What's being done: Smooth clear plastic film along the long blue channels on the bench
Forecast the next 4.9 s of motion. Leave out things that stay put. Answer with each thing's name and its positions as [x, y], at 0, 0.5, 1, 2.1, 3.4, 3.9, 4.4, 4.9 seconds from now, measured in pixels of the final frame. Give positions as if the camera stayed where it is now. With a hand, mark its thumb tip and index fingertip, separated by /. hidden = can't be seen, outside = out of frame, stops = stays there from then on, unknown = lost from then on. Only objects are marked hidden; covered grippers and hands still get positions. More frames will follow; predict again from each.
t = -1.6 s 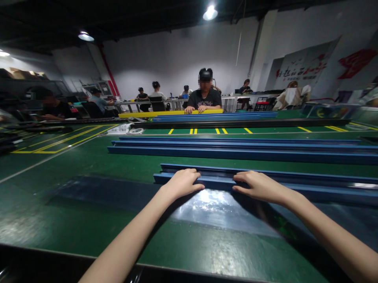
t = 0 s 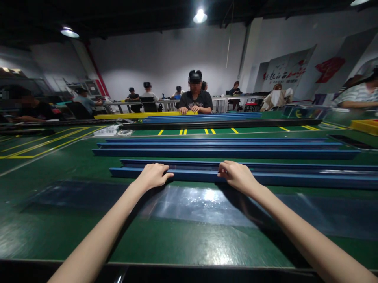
long blue channel: [254, 174] [244, 172] [241, 171] [232, 165] [218, 162] stops
left hand: [172, 174]/[166, 175] [191, 174]/[189, 173] [178, 170]/[177, 172] [190, 156]/[185, 163] [191, 148]/[190, 152] [198, 142]/[196, 146] [199, 143]/[196, 149] [197, 138]/[195, 143]
right hand: [220, 173]/[220, 174] [201, 170]/[200, 171] [227, 172]/[228, 171] [225, 164]/[229, 165] [223, 160]/[228, 162] [225, 142]/[228, 146] [219, 140]/[225, 149] [221, 136]/[226, 146]

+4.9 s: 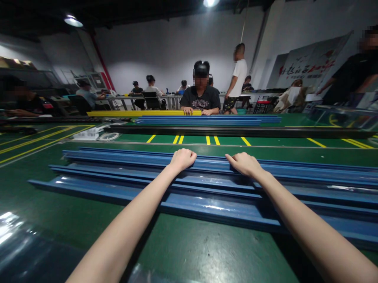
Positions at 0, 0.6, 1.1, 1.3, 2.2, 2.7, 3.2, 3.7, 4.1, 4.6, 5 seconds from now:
long blue channel: [216, 165] [217, 155] [221, 208] [216, 235] [205, 258] [203, 259] [210, 247] [204, 235] [181, 239] [157, 234] [159, 234]
clear plastic film strip: hidden hidden hidden hidden hidden [205, 238] [215, 235] [209, 224] [183, 224] [161, 219] [163, 221]
left hand: [193, 153]/[191, 160] [193, 137]/[186, 145] [183, 169]/[177, 178] [176, 194]/[170, 201] [165, 217]/[160, 226] [158, 218]/[153, 225] [218, 228]/[213, 218] [232, 227]/[221, 217] [216, 215]/[211, 213] [201, 211]/[198, 213] [188, 209]/[185, 210]
right hand: [226, 155]/[234, 167] [246, 138]/[249, 148] [268, 180]/[267, 192] [265, 204]/[264, 215] [240, 233]/[241, 240] [227, 242]/[229, 251] [272, 231]/[274, 231] [282, 223]/[282, 225] [242, 221]/[243, 224] [245, 227]/[243, 220] [251, 228]/[253, 228]

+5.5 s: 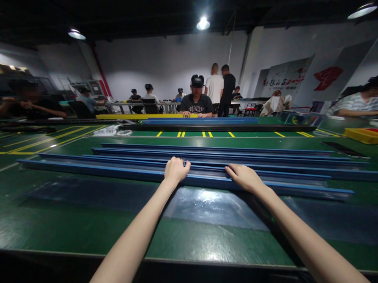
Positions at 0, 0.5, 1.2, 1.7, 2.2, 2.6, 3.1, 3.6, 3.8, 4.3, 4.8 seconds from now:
long blue channel: [182, 175] [183, 173] [181, 171] [177, 173] [165, 172] [163, 171] [145, 170] [142, 170] [136, 169] [132, 168] [131, 169]
clear plastic film strip: [182, 173] [183, 171] [181, 169] [177, 170] [165, 169] [163, 169] [144, 168] [141, 168] [135, 167] [132, 166] [131, 167]
left hand: [187, 161]/[183, 166] [186, 159]/[183, 164] [182, 159]/[180, 162] [182, 160]/[181, 165] [182, 159]/[180, 166] [187, 161]/[185, 165] [216, 168]/[214, 168] [211, 166]/[209, 167] [205, 166]/[203, 167] stops
right hand: [225, 168]/[229, 174] [224, 164]/[227, 172] [219, 167]/[224, 171] [222, 167]/[225, 170] [245, 170]/[247, 172] [243, 170]/[245, 174] [223, 168]/[226, 172] [240, 170]/[240, 172] [243, 169]/[245, 174] [241, 168]/[244, 173] [236, 184]/[241, 186]

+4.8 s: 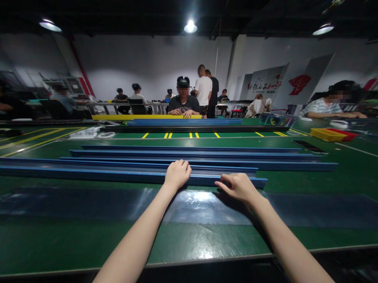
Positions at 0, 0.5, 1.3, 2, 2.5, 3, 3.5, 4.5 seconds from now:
long blue channel: [109, 173] [112, 174] [123, 174] [126, 171] [126, 171] [130, 172] stops
clear plastic film strip: [109, 171] [112, 172] [120, 172] [145, 171] [175, 168] [183, 169] [179, 171] [163, 170]
left hand: [189, 166]/[188, 167] [188, 166]/[187, 168] [188, 167]/[188, 170] [207, 186]/[207, 175] [204, 183]/[202, 174] [202, 179]/[199, 168] [202, 178]/[199, 169] [203, 173]/[195, 171]
right hand: [218, 182]/[223, 184] [220, 188]/[228, 191] [226, 171]/[232, 174] [229, 164]/[235, 168] [243, 162]/[249, 167] [247, 160]/[250, 164] [237, 165]/[239, 171] [232, 167]/[235, 172]

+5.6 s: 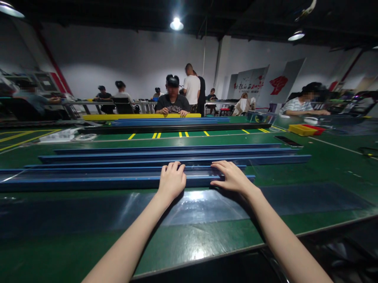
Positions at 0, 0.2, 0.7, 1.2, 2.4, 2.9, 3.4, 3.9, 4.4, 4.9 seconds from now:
clear plastic film strip: [139, 173] [137, 173] [133, 173] [129, 173] [131, 172] [129, 172] [127, 173] [126, 173] [123, 173] [121, 174]
left hand: [182, 172]/[185, 167] [182, 172]/[185, 167] [178, 171]/[183, 166] [175, 169]/[181, 166] [171, 171]/[178, 163] [189, 173]/[188, 170] [176, 173]/[183, 167] [189, 172]/[185, 168] [179, 172]/[184, 167] [187, 171]/[186, 170]

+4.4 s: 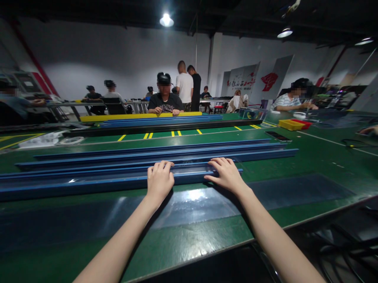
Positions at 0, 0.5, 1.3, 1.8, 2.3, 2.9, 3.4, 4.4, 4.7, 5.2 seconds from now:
left hand: [169, 172]/[174, 167] [177, 171]/[177, 169] [172, 173]/[177, 170] [172, 174]/[178, 170] [181, 174]/[179, 172] [202, 176]/[199, 171] [220, 181]/[215, 171] [209, 180]/[206, 171] stops
right hand: [206, 177]/[207, 165] [206, 177]/[204, 167] [206, 176]/[208, 164] [206, 177]/[206, 166] [212, 171]/[211, 162] [234, 154]/[232, 161] [234, 155]/[231, 163] [234, 160]/[239, 170] [234, 162]/[238, 170] [233, 164]/[237, 170]

